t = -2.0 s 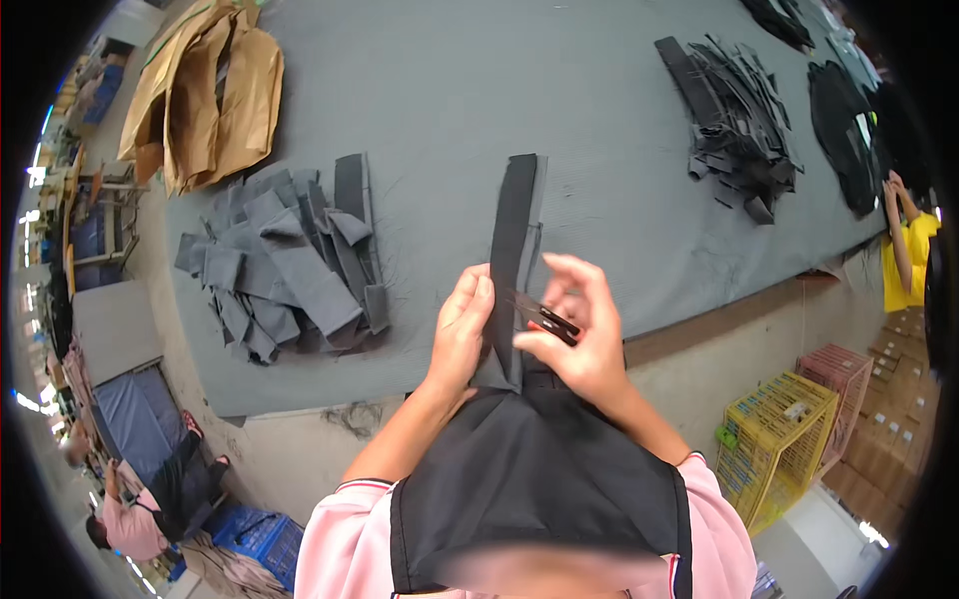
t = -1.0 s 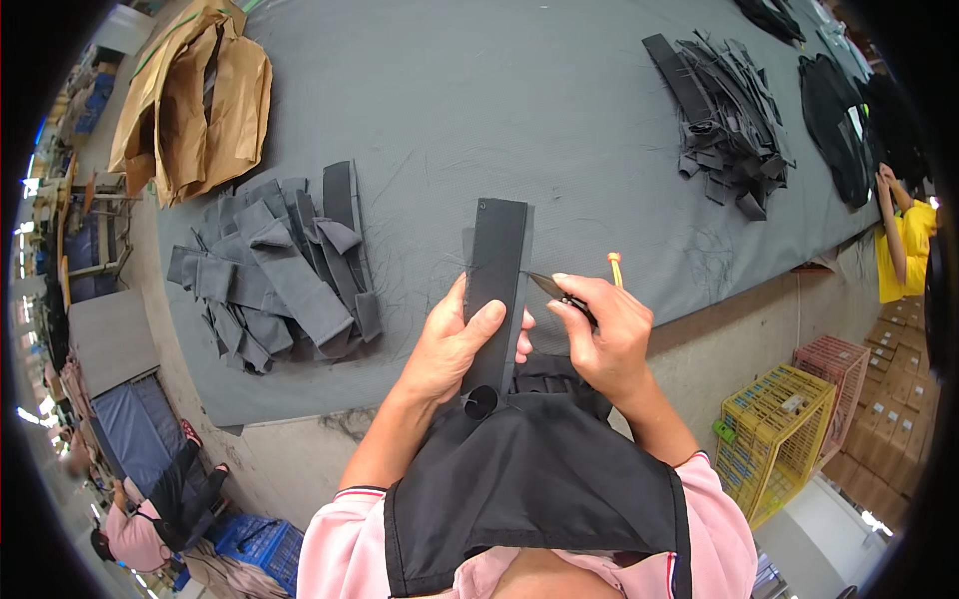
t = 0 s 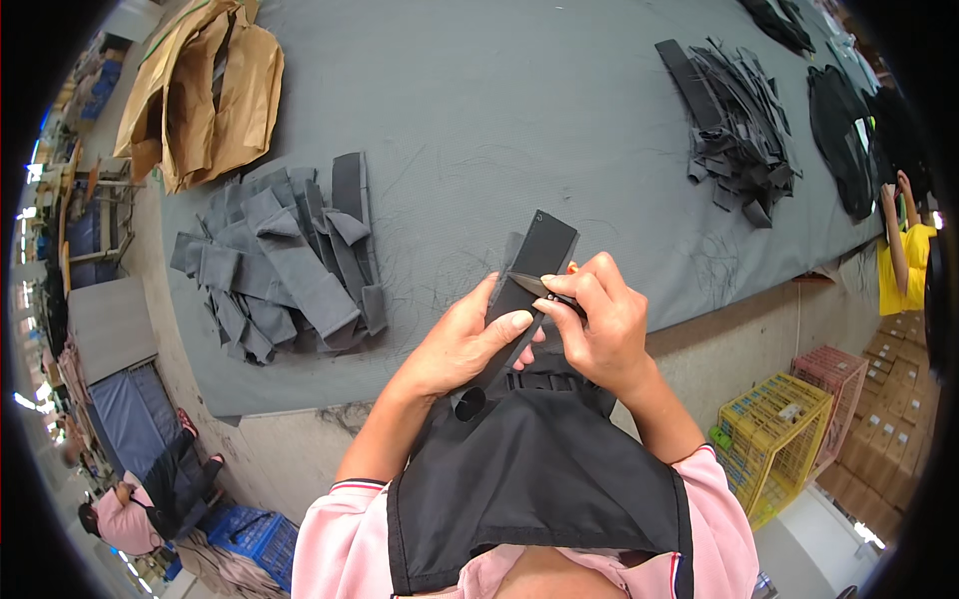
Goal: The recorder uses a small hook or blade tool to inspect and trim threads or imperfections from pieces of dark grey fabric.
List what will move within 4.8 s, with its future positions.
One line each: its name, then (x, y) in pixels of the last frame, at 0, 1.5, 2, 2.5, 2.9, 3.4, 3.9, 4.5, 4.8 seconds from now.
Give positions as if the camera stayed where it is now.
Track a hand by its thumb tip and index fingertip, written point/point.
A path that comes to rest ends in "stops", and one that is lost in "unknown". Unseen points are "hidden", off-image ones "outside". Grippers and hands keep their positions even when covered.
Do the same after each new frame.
dark grey fabric strap: (517, 304) (497, 347) (504, 355) (510, 294) (512, 290) (516, 291) (529, 280) (499, 295) (506, 295)
black thread snips with orange cord: (547, 294) (618, 291) (620, 282) (620, 282) (603, 286) (598, 287) (598, 271) (581, 279) (556, 277)
left hand: (529, 308)/(532, 292) (516, 287)/(548, 282) (529, 297)/(561, 291) (529, 309)/(527, 260) (524, 302)/(525, 258) (529, 307)/(531, 262) (536, 299)/(539, 250) (521, 273)/(519, 264) (531, 286)/(529, 271)
right hand: (544, 298)/(556, 282) (604, 301)/(606, 272) (606, 292)/(607, 272) (607, 286)/(613, 266) (594, 296)/(605, 274) (590, 292)/(602, 275) (572, 268)/(582, 263) (566, 281)/(585, 258) (552, 282)/(562, 261)

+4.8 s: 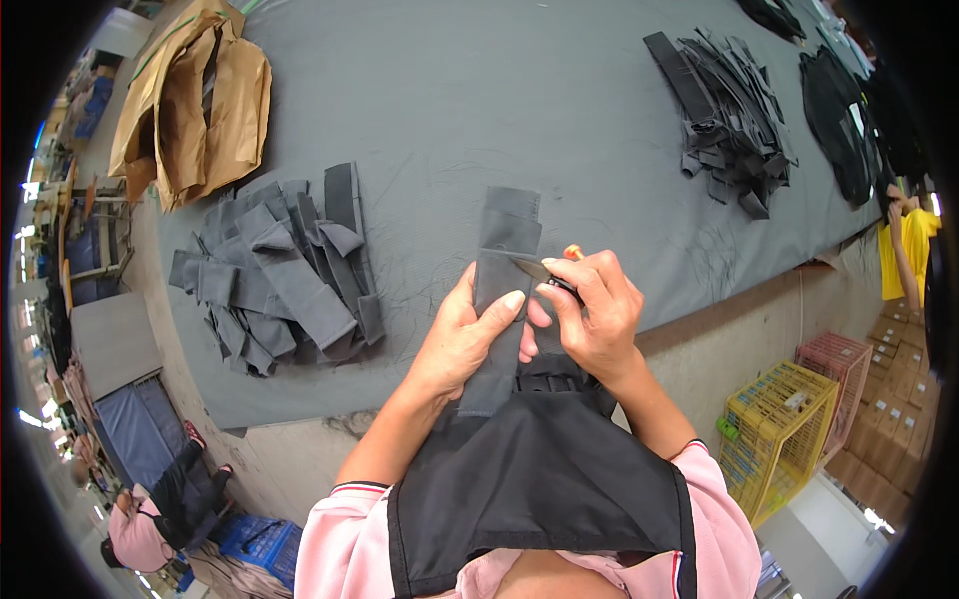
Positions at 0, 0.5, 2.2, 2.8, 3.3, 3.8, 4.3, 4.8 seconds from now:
black thread snips with orange cord: (548, 279) (542, 284) (546, 315) (555, 323) (574, 315) (565, 316) (563, 322) (602, 312)
left hand: (523, 290)/(522, 274) (526, 298)/(527, 282) (505, 304)/(496, 269) (505, 300)/(493, 254) (502, 301)/(490, 253) (501, 306)/(492, 252) (515, 303)/(506, 269) (512, 305)/(507, 264)
right hand: (545, 283)/(554, 263) (541, 285)/(549, 269) (525, 305)/(531, 301) (551, 332)/(566, 307) (565, 322)/(579, 305) (562, 321)/(571, 305) (560, 327)/(566, 313) (583, 323)/(589, 302)

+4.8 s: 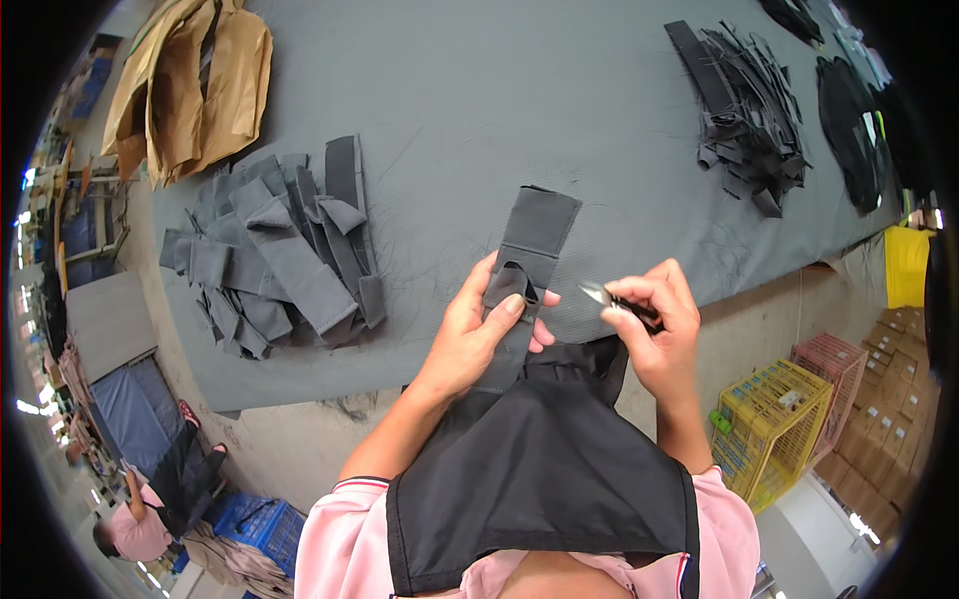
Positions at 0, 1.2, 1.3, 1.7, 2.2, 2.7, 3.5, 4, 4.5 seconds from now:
dark grey fabric strap: (517, 291) (521, 292) (521, 292) (525, 292) (530, 292) (535, 293) (530, 286) (477, 236) (519, 268)
black thread snips with orange cord: (619, 304) (586, 283) (584, 283) (591, 284) (610, 289) (569, 280) (577, 257) (570, 309) (552, 251)
left hand: (525, 292)/(519, 247) (522, 291)/(534, 279) (524, 292)/(533, 279) (526, 292)/(534, 279) (536, 301)/(534, 266) (544, 315)/(527, 261) (538, 300)/(528, 263) (475, 220)/(488, 215) (522, 288)/(505, 232)
right hand: (598, 314)/(606, 292) (578, 289)/(597, 268) (581, 290)/(598, 270) (585, 291)/(603, 271) (592, 289)/(606, 271) (569, 284)/(578, 266) (572, 271)/(576, 258) (553, 316)/(563, 294) (549, 264)/(559, 237)

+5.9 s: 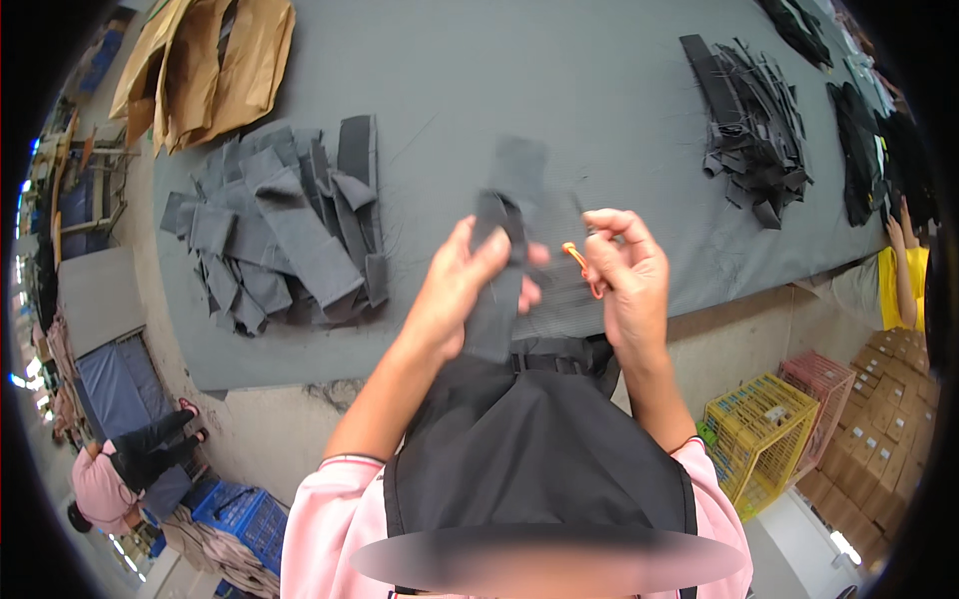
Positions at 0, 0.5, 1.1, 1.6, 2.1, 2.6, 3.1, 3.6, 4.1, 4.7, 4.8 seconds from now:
dark grey fabric strap: (502, 247) (469, 206) (473, 205) (477, 207) (478, 212) (477, 218) (477, 210) (475, 209) (480, 207) (486, 216) (479, 217)
black thread snips with orange cord: (589, 229) (566, 318) (529, 322) (519, 326) (514, 329) (516, 326) (518, 327) (531, 357) (557, 300) stops
left hand: (504, 229)/(515, 218) (454, 162)/(482, 174) (456, 164)/(482, 174) (461, 166)/(486, 178) (463, 172)/(480, 184) (459, 177)/(483, 191) (455, 169)/(480, 181) (467, 170)/(486, 173) (475, 170)/(484, 171) (477, 178)/(492, 185) (467, 173)/(486, 181)
right hand: (585, 246)/(588, 228) (552, 322)/(563, 303) (524, 330)/(535, 309) (513, 337)/(527, 315) (507, 338)/(523, 318) (515, 335)/(526, 321) (514, 337)/(524, 316) (526, 336)/(517, 323) (552, 309)/(563, 280) (555, 302)/(567, 284) (549, 301)/(560, 282)

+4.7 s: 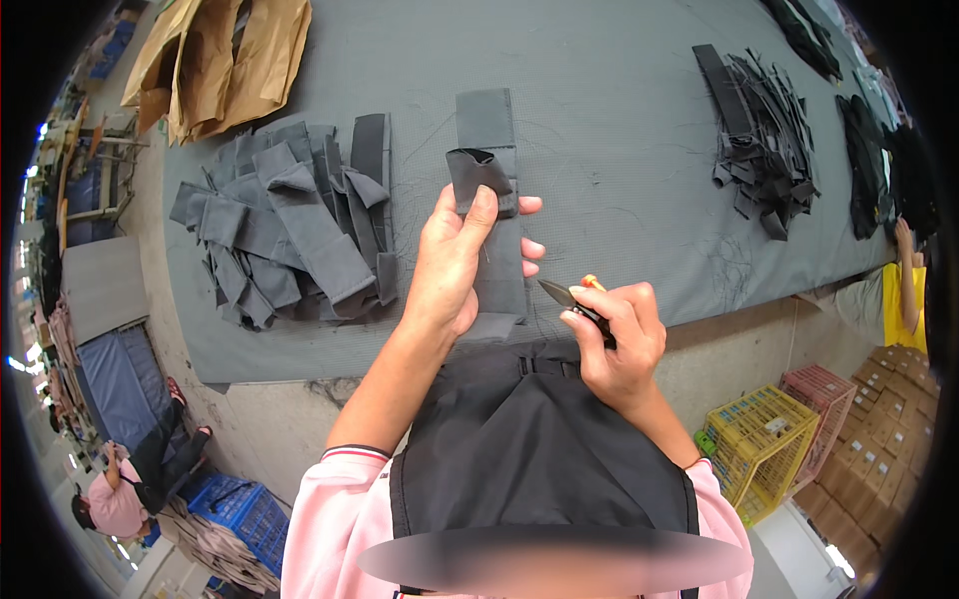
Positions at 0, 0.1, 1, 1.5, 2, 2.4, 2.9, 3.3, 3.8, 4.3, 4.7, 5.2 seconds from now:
dark grey fabric strap: (496, 219) (489, 220) (484, 225) (498, 208) (514, 231) (510, 244) (537, 273) (534, 286) (520, 298) (524, 300) (528, 306) (498, 277)
black thread snips with orange cord: (577, 307) (570, 306) (570, 314) (550, 297) (536, 318) (589, 276) (621, 200) (558, 207) (586, 302) (597, 298) (560, 297) (594, 258)
left hand: (489, 181)/(503, 188) (479, 176)/(497, 184) (440, 181)/(490, 191) (475, 180)/(501, 181) (495, 210)/(522, 208) (501, 211)/(515, 199) (544, 293)/(521, 250) (554, 331)/(503, 294) (540, 343)/(506, 283) (543, 354)/(510, 287) (541, 373)/(503, 303) (509, 221)/(492, 231)
right hand: (563, 307)/(575, 290) (557, 305)/(569, 287) (548, 320)/(564, 296) (555, 308)/(563, 287) (541, 329)/(545, 307) (568, 293)/(578, 253) (594, 210)/(594, 216) (546, 223)/(540, 213) (580, 312)/(586, 282) (579, 308)/(587, 280) (560, 307)/(565, 283) (576, 287)/(588, 258)

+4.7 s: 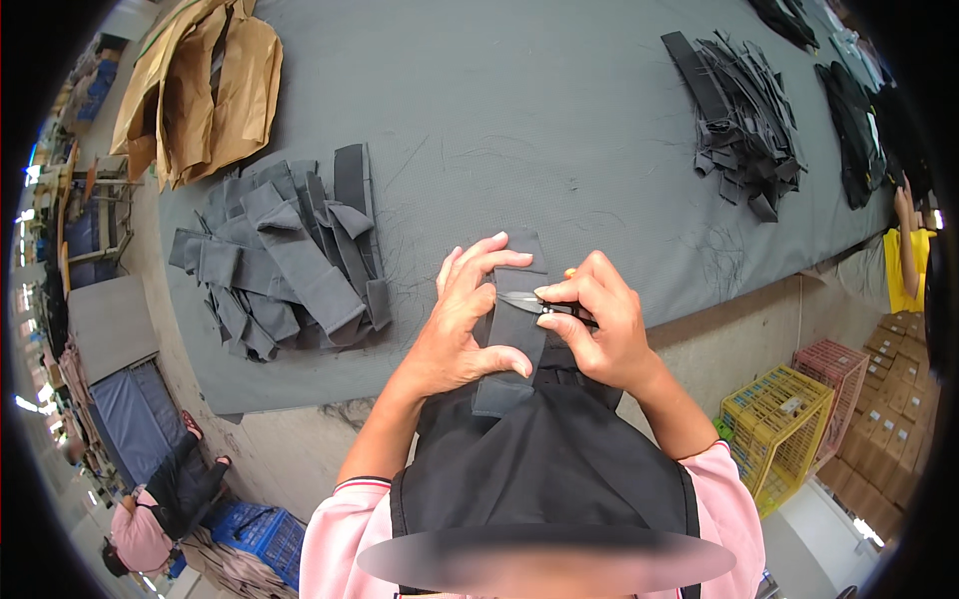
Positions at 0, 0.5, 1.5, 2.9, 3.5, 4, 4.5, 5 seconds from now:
dark grey fabric strap: (514, 319) (483, 294) (507, 276) (524, 286) (512, 272) (517, 277) (525, 283) (522, 283)
black thread snips with orange cord: (544, 307) (574, 265) (565, 260) (562, 268) (586, 309) (583, 311) (594, 318) (585, 315)
left hand: (532, 382)/(490, 318) (487, 238)/(474, 249) (504, 274)/(501, 275) (507, 255)/(501, 285) (504, 238)/(511, 256) (509, 241)/(504, 271) (509, 249)/(496, 285) (514, 244)/(476, 285)
right hand: (545, 317)/(547, 293) (559, 295)/(568, 267) (551, 275)/(559, 256) (531, 275)/(543, 265) (564, 311)/(575, 289) (566, 311)/(577, 289) (573, 321)/(581, 301) (571, 320)/(582, 301)

